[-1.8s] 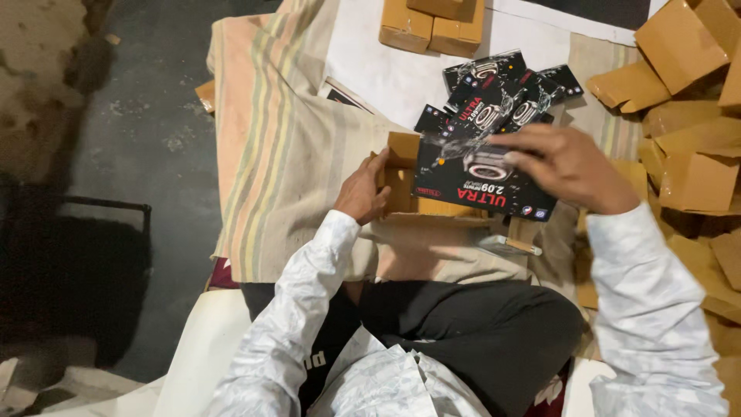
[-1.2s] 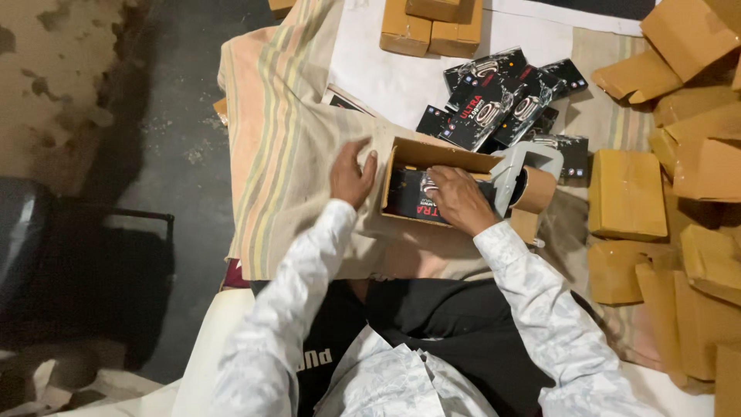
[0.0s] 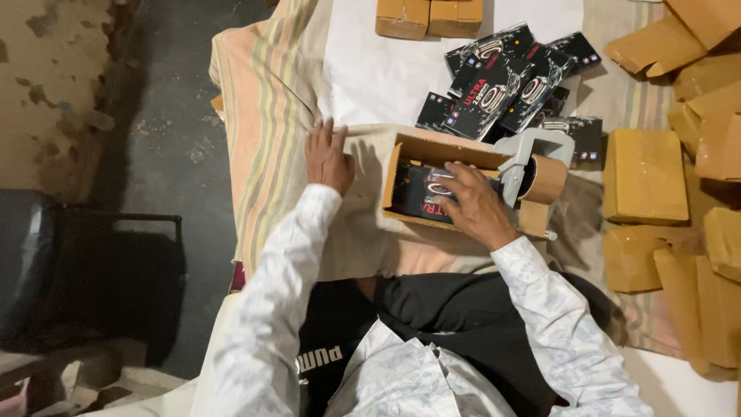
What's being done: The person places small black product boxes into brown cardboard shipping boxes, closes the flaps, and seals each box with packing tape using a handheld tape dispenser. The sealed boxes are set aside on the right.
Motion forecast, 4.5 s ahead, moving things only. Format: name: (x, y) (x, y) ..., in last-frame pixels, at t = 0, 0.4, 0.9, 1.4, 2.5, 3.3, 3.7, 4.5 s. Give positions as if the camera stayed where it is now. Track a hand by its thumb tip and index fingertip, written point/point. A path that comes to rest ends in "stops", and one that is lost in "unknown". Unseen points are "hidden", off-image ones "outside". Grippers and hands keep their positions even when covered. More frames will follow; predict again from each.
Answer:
brown cardboard shipping box: (446, 183) (442, 184) (441, 188) (439, 187) (432, 183) (437, 189) (434, 190) (428, 194)
black ULTRA product box: (442, 193) (441, 196) (439, 194) (448, 197) (435, 192) (437, 191) (436, 193) (423, 191)
left hand: (340, 152)/(342, 129) (404, 234)/(413, 205) (404, 229)/(401, 215) (459, 210)/(462, 180) (449, 163)/(435, 168) (456, 222)/(475, 185) (451, 225)/(479, 197) (444, 220)/(475, 194)
right hand: (440, 200)/(440, 179) (459, 195)/(467, 187) (457, 229)/(452, 169) (499, 227)/(492, 214) (484, 216)/(487, 216) (503, 211)/(512, 181) (502, 210)/(508, 180) (502, 208)/(505, 176)

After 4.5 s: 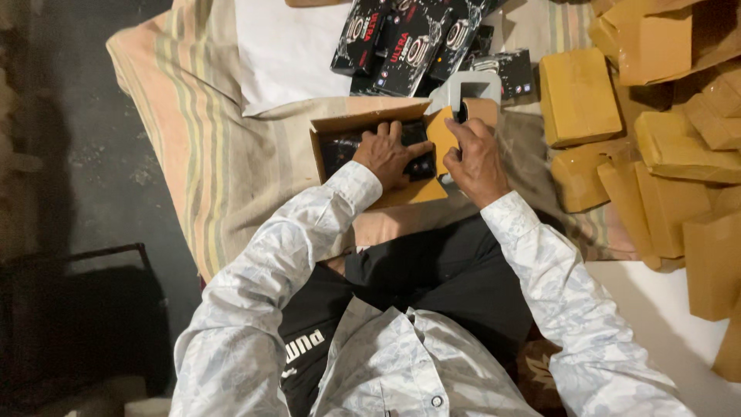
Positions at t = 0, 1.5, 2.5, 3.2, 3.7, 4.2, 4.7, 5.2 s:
brown cardboard shipping box: (380, 156) (384, 144) (364, 153) (368, 152) (366, 149) (371, 150) (361, 145) (361, 160)
strip of brown packing tape: hidden hidden (463, 165) (473, 190) (473, 194) (456, 210) (411, 199) (360, 156)
left hand: (405, 180)/(429, 145) (402, 192)/(392, 123) (410, 181)/(438, 150) (413, 175)/(445, 154) (412, 180)/(443, 153) (412, 176)/(452, 156) (383, 166)/(333, 119) (383, 185)/(307, 138)
right hand: (453, 153)/(449, 119) (398, 245)/(414, 244) (467, 162)/(467, 168) (478, 201)/(477, 208) (476, 205)/(474, 210) (450, 213)/(451, 222) (419, 205)/(425, 209) (360, 157)/(375, 150)

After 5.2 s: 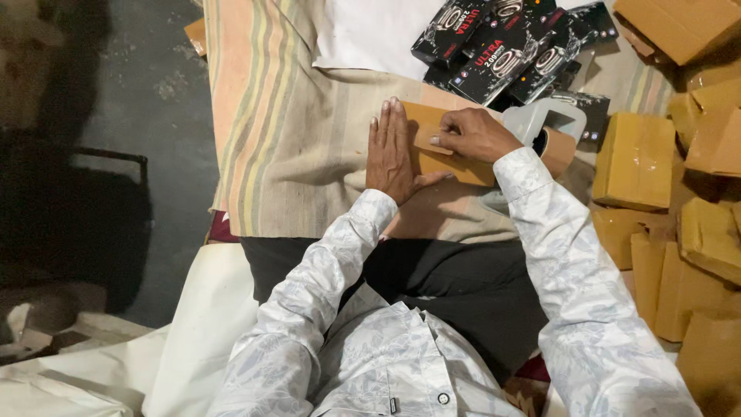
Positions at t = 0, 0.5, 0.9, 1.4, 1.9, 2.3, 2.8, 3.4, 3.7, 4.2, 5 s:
brown cardboard shipping box: (440, 144) (437, 141) (440, 139) (443, 140) (446, 141) (450, 140) (449, 143) (449, 143) (450, 139) (449, 137) (456, 153)
left hand: (451, 175)/(396, 105) (448, 170)/(427, 112) (447, 169)/(423, 111) (449, 170)/(406, 107) (451, 172)/(412, 107) (434, 181)/(452, 135) (452, 188)/(481, 135) (439, 178)/(430, 93) (438, 182)/(422, 92) (433, 180)/(431, 97) (441, 181)/(454, 130)
right hand: (435, 141)/(448, 139) (432, 141)/(444, 137) (437, 142)/(456, 112) (475, 140)/(490, 134) (448, 174)/(451, 158) (444, 185)/(467, 161) (454, 195)/(464, 165) (425, 103)/(443, 81) (461, 99)/(483, 80) (445, 102)/(465, 76) (443, 208)/(482, 160)

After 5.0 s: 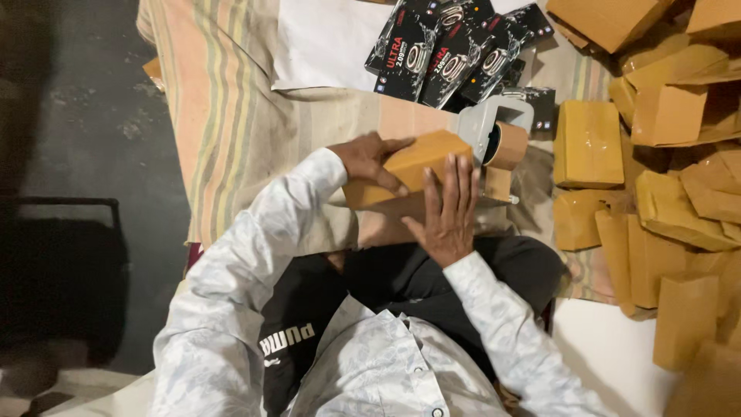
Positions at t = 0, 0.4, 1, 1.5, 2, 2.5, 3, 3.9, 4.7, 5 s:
brown cardboard shipping box: (408, 168) (375, 163) (361, 149) (372, 149) (395, 138) (392, 140) (388, 150) (382, 148) (386, 183) (372, 140)
left hand: (396, 196)/(405, 145) (357, 126)/(346, 124) (315, 171)/(295, 163) (334, 156)/(323, 160) (377, 108)/(357, 87) (387, 91)/(378, 90) (349, 114)/(336, 125) (362, 114)/(335, 119) (346, 140)/(336, 126) (340, 183)/(323, 167)
right hand: (403, 221)/(429, 172) (387, 161)/(395, 117) (338, 146)/(338, 112) (395, 112)/(414, 84) (412, 172)/(432, 146) (400, 107)/(420, 76) (424, 156)/(432, 137) (395, 122)/(407, 128) (420, 203)/(422, 183) (398, 185)/(392, 180)

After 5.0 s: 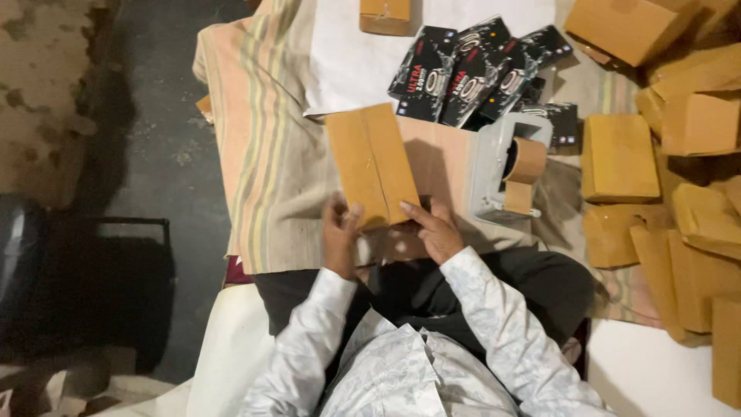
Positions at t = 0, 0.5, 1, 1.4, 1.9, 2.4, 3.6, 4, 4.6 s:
brown cardboard shipping box: (373, 164) (309, 81) (328, 12) stops
brown cardboard shipping box: (700, 124) (700, 124) (700, 124) (700, 124) (700, 124) (691, 134) (401, 167) (398, 181) (421, 172)
black ULTRA product box: (551, 123) (551, 123) (551, 123) (551, 123) (551, 123) (551, 123) (535, 124) (569, 119) (440, 175)
left hand: (350, 205)/(336, 190) (306, 122)/(299, 124) (350, 77)/(336, 73) (395, 252)/(390, 272) (390, 234)/(382, 235) (400, 243)/(395, 241) (366, 172)/(361, 152) (377, 181)/(347, 153) (360, 161)/(353, 159)
right hand: (406, 205)/(402, 200) (407, 249)/(408, 245) (402, 270)/(409, 262) (397, 264)/(401, 257) (544, 197)/(540, 201) (708, 155)/outside (554, 123)/(578, 125) (601, 126)/(614, 122) (487, 191)/(505, 175)

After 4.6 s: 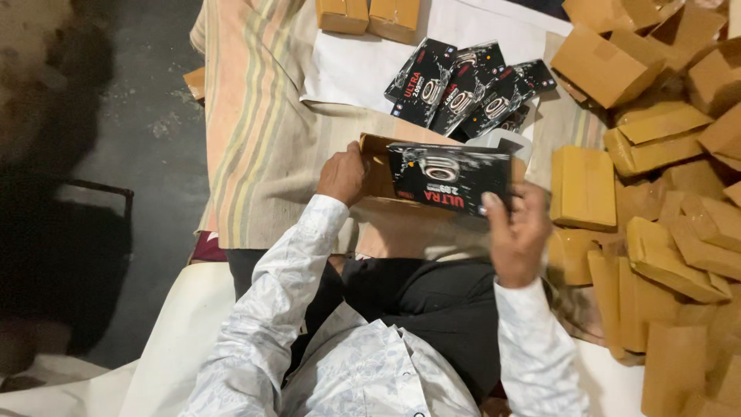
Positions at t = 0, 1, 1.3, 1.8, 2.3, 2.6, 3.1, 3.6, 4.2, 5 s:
brown cardboard shipping box: (423, 176) (413, 170) (412, 167) (410, 166) (414, 173) (432, 177) (430, 174) (438, 182) (435, 178) (425, 182)
black ULTRA product box: (449, 178) (410, 168) (402, 167) (398, 170) (401, 178) (423, 181) (419, 178) (430, 189) hidden hidden
left hand: (363, 158)/(355, 155) (356, 149)/(349, 154) (349, 144)/(343, 148) (353, 146)/(348, 149) (378, 164)/(355, 134) (386, 207)/(372, 160) (397, 200)/(384, 178) (409, 218)/(422, 185) (432, 194)/(433, 145) (448, 230)/(492, 195)
right hand: (490, 199)/(506, 187) (442, 179)/(465, 176) (432, 176)/(453, 170) (406, 176)/(418, 181) (403, 208)/(423, 191) (438, 215)/(444, 202) (426, 215)/(449, 203) (438, 183)/(452, 161) (438, 214)/(441, 200) (506, 202)/(498, 207)

